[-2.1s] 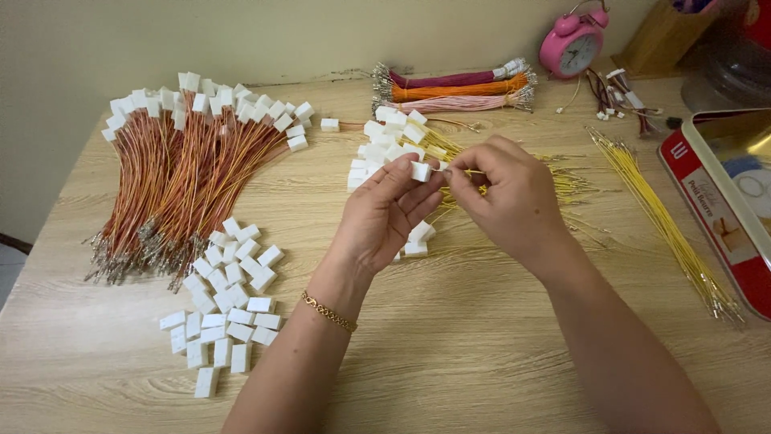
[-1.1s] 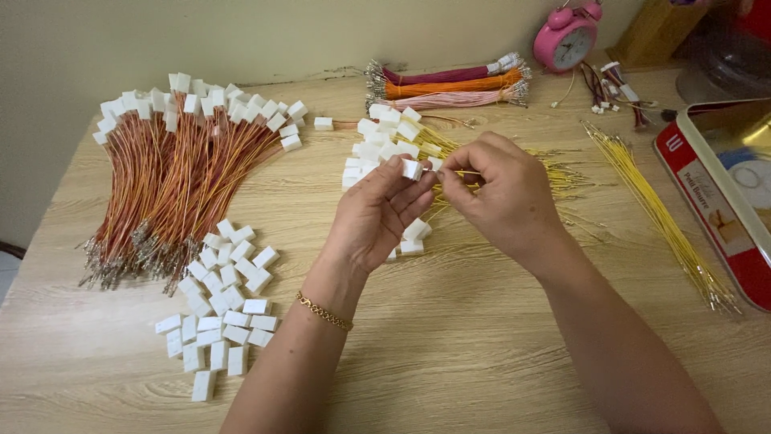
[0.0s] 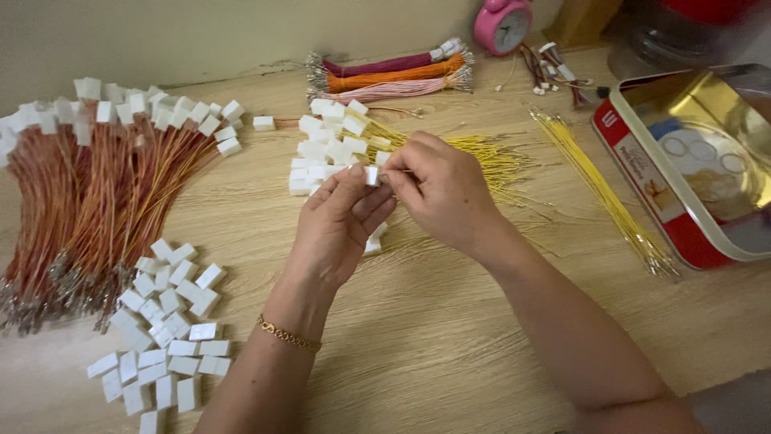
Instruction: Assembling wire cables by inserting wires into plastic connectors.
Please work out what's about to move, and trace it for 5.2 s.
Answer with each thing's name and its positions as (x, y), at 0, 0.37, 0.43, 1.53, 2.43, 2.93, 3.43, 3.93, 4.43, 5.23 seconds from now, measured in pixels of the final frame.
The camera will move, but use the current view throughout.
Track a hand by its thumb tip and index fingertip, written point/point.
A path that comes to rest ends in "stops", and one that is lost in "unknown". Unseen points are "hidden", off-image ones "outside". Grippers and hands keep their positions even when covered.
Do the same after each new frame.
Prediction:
white plastic connector: (370, 176) (361, 177) (347, 174) (353, 163) hidden hidden hidden hidden hidden hidden
yellow wire with metal terminals: (410, 178) (414, 178) (428, 187) hidden hidden hidden hidden hidden hidden hidden
white plastic connector: hidden hidden hidden hidden (318, 165) (364, 150) (360, 166) (364, 163) (367, 166) (360, 163)
yellow wire with metal terminals: hidden hidden hidden hidden (498, 137) (435, 157) (430, 162) (424, 169) (427, 165) (425, 172)
left hand: (352, 169)/(365, 171) (357, 171)/(363, 166) (357, 172)/(358, 165) (203, 273)/(203, 264) (309, 172)/(316, 148) (346, 157)/(359, 137) (343, 156)/(349, 148) (348, 163)/(356, 139) (350, 166)/(353, 141) (340, 153)/(358, 154)
right hand: (386, 172)/(394, 169) (417, 159)/(420, 161) (454, 141)/(457, 144) (587, 120)/(593, 120) (472, 132)/(474, 128) (411, 164)/(421, 159) (409, 162)/(410, 154) (402, 172)/(412, 166) (405, 167)/(417, 164) (403, 174)/(414, 171)

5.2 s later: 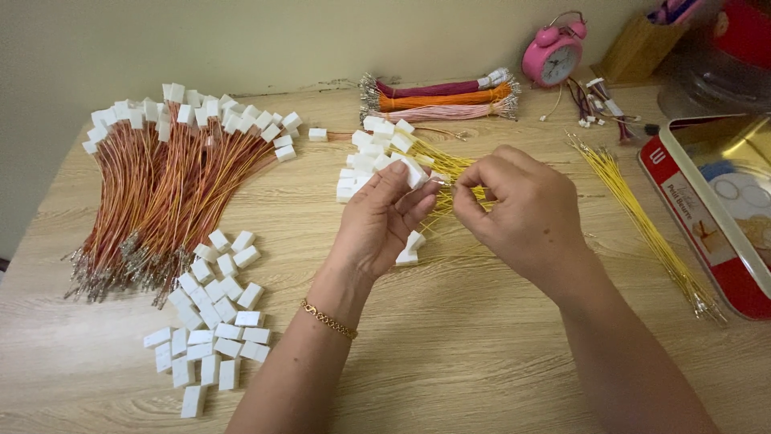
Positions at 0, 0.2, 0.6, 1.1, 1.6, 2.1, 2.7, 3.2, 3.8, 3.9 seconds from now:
white plastic connector: (413, 175) (418, 174) (423, 177) (432, 179) (428, 177) (422, 174) (418, 177) (424, 183) (413, 180) (410, 178)
yellow wire with metal terminals: (479, 188) (479, 188) (480, 187) (480, 189) (477, 184) (568, 244) (471, 185) (471, 189) (479, 186) hidden
left hand: (396, 164)/(412, 167) (401, 166)/(418, 169) (407, 169)/(424, 174) (413, 173)/(427, 176) (415, 177)/(421, 159) (412, 170)/(420, 160) (403, 175)/(408, 163) (415, 180)/(417, 167) (413, 181)/(409, 168) (413, 179)/(400, 170)
right hand: (458, 188)/(469, 186) (457, 188)/(469, 186) (454, 189)/(469, 186) (457, 189)/(470, 187) (454, 183)/(461, 175) (453, 176)/(461, 174) (452, 184)/(454, 177) (449, 187)/(457, 180) (468, 181)/(469, 175) (510, 173)/(509, 172)

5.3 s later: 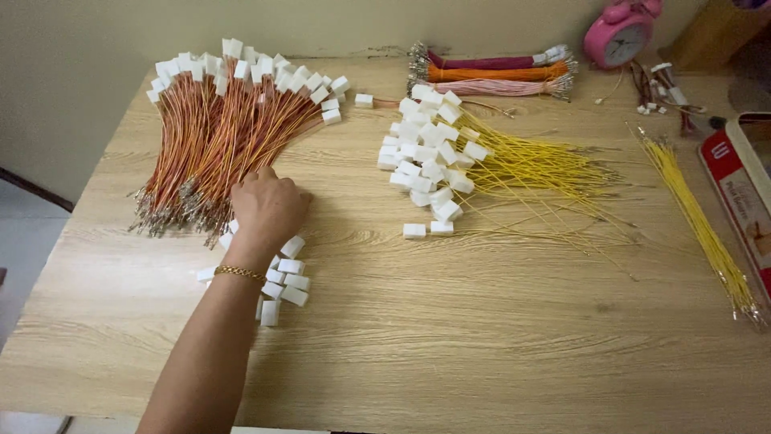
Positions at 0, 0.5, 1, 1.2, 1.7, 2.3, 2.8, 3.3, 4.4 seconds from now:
white plastic connector: hidden hidden (423, 132) (421, 136) (426, 143) (431, 149) (432, 152) (437, 153) (438, 157)
yellow wire with metal terminals: hidden (543, 148) (485, 148) (495, 149) (490, 153) (491, 155) (493, 157) (487, 158) (483, 161)
left hand: (310, 192)/(286, 202) (346, 144)/(341, 147) (401, 127)/(424, 117) (401, 130)/(419, 118) (421, 148)/(433, 122) (418, 151)/(434, 136) (414, 145)/(436, 138) (422, 145)/(444, 133) (425, 151)/(443, 142)

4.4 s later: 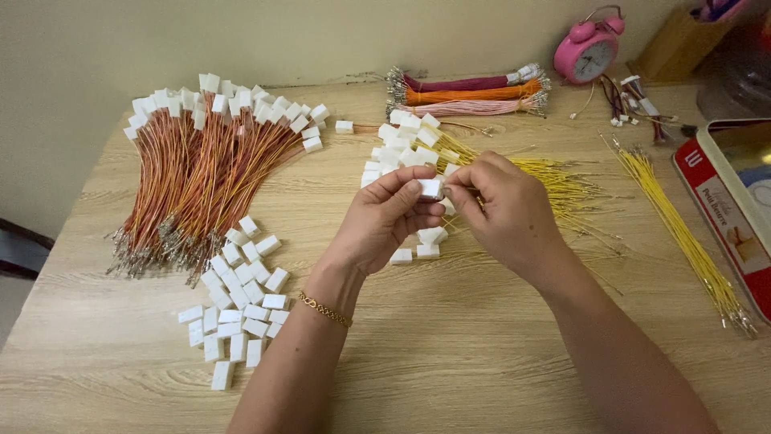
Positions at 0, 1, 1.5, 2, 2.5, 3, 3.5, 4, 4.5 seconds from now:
white plastic connector: hidden hidden hidden hidden hidden (442, 187) (420, 176) (417, 173) (399, 165)
left hand: (415, 183)/(431, 173) (276, 208)/(271, 189) (284, 272)/(247, 229) (322, 241)/(300, 205) (252, 223)/(248, 214) (434, 190)/(447, 169) (405, 176)/(415, 160) (399, 177)/(414, 153) (387, 167)/(397, 156)
right hand: (449, 188)/(456, 182) (620, 157)/(621, 149) unknown

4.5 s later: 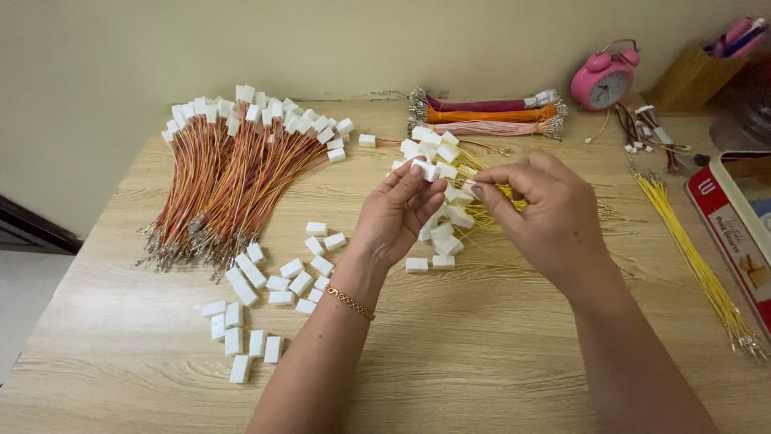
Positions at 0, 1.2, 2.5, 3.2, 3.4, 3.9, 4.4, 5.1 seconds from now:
white plastic connector: (424, 170) (436, 179) (446, 179) (446, 184) (445, 170) hidden hidden hidden
white plastic connector: (335, 241) (335, 241) (335, 241) (335, 241) (335, 241) hidden hidden (428, 177)
left hand: (413, 170)/(422, 162) (418, 173)/(429, 185) (430, 174)/(439, 179) (435, 178)/(442, 181) (443, 172)/(438, 168) (346, 242)/(337, 213) (352, 222)/(340, 211) (418, 187)/(424, 160)
right hand: (481, 190)/(483, 178) (471, 186)/(479, 180) (466, 182)/(470, 176) (466, 191)/(468, 186) (492, 175)/(498, 169) (678, 175)/(684, 172) (658, 187)/(669, 192) (494, 168)/(498, 165)

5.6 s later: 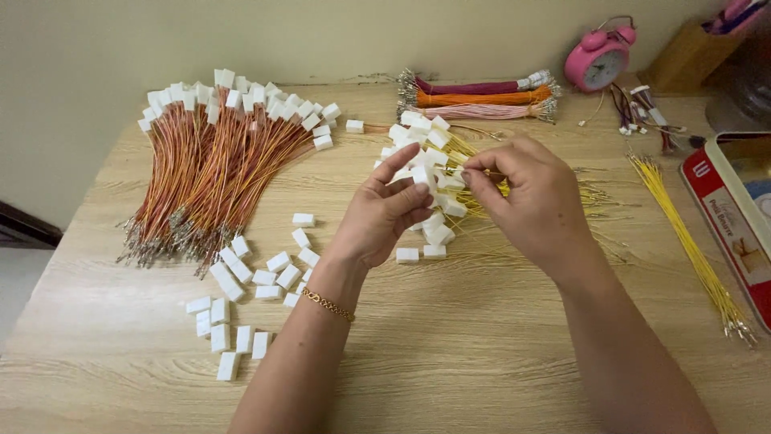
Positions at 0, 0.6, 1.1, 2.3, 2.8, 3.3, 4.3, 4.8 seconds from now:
yellow wire with metal terminals: (488, 172) (489, 180) (486, 187) (479, 190) (481, 186) hidden hidden hidden
white plastic connector: (304, 219) (304, 219) (304, 219) (304, 219) (304, 219) (338, 217) (416, 210) (412, 212)
yellow wire with metal terminals: hidden hidden hidden hidden hidden hidden (686, 146) (697, 81)
left hand: (422, 188)/(418, 149) (412, 180)/(429, 166) (412, 178)/(430, 172) (411, 173)/(431, 170) (416, 182)/(432, 169) (305, 230)/(313, 220) (402, 201)/(413, 198) (406, 215)/(414, 187)
right hand: (468, 175)/(471, 169) (466, 179)/(474, 175) (462, 186)/(472, 179) (450, 192)/(456, 183) (458, 183)/(460, 181) (549, 142)/(551, 137) (675, 142)/(678, 145) (711, 94)/(714, 92)

